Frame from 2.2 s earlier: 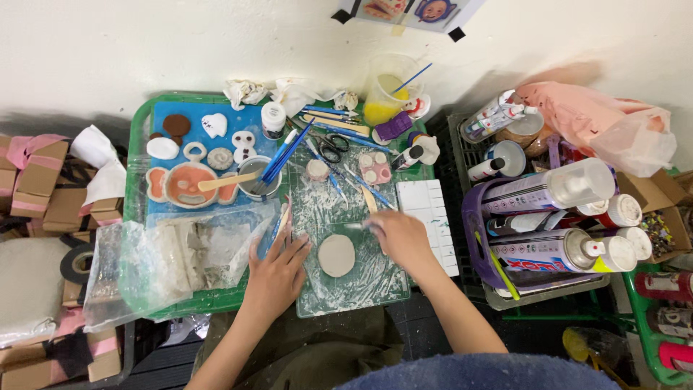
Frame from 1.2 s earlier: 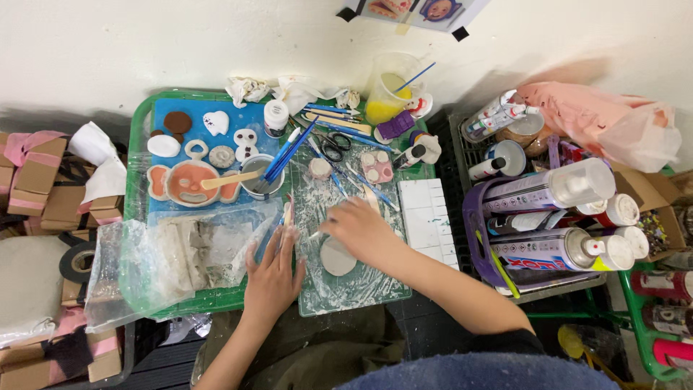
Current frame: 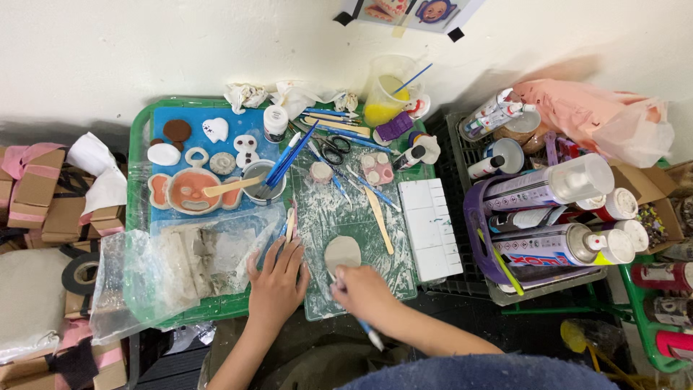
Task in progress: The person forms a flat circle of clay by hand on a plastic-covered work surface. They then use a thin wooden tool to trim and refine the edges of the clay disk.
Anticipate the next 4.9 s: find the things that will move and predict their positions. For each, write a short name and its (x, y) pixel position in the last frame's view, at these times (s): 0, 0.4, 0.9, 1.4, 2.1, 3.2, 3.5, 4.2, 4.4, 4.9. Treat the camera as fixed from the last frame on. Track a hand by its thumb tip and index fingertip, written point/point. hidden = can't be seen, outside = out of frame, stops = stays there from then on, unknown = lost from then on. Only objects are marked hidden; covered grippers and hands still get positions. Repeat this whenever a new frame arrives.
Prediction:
blue sculpting tool with white tips: (356, 313) (355, 308) (365, 251) (345, 215) (307, 217) (373, 250) (377, 240) (385, 235) stops
right hand: (333, 289)/(340, 289) (333, 282)/(342, 281) (351, 262)/(359, 261) (333, 235)/(332, 240) (316, 247)/(317, 244) (370, 246)/(375, 247) (365, 241)/(368, 244) (367, 239)/(357, 224) (364, 250)/(346, 237) (375, 254)/(361, 240)

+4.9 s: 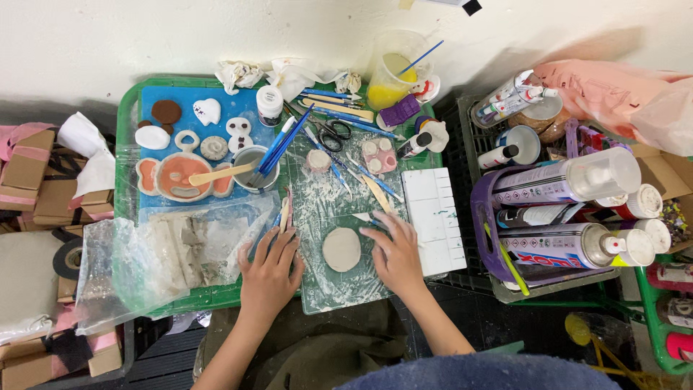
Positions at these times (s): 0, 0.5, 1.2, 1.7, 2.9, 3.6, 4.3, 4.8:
left hand: (295, 254)/(293, 242) (296, 254)/(294, 242) (297, 252)/(294, 241) (315, 259)/(315, 238) (331, 268)/(323, 230) (339, 276)/(324, 236) (314, 251)/(319, 215) (316, 250)/(322, 218)
right hand: (377, 248)/(362, 233) (377, 248)/(362, 234) (339, 253)/(331, 230) (344, 256)/(331, 236) (343, 270)/(348, 220) (341, 270)/(346, 229) (331, 276)/(336, 231) (358, 250)/(366, 215)

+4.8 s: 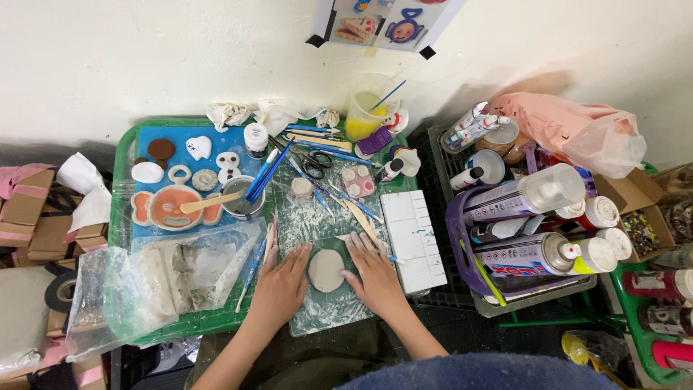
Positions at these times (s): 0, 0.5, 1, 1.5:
blue sculpting tool with white tips: (371, 249) (361, 257) (383, 271) (366, 292)
right hand: (342, 274)/(348, 240) (356, 258)/(353, 243) (378, 275)/(366, 259) (361, 293)/(353, 292)

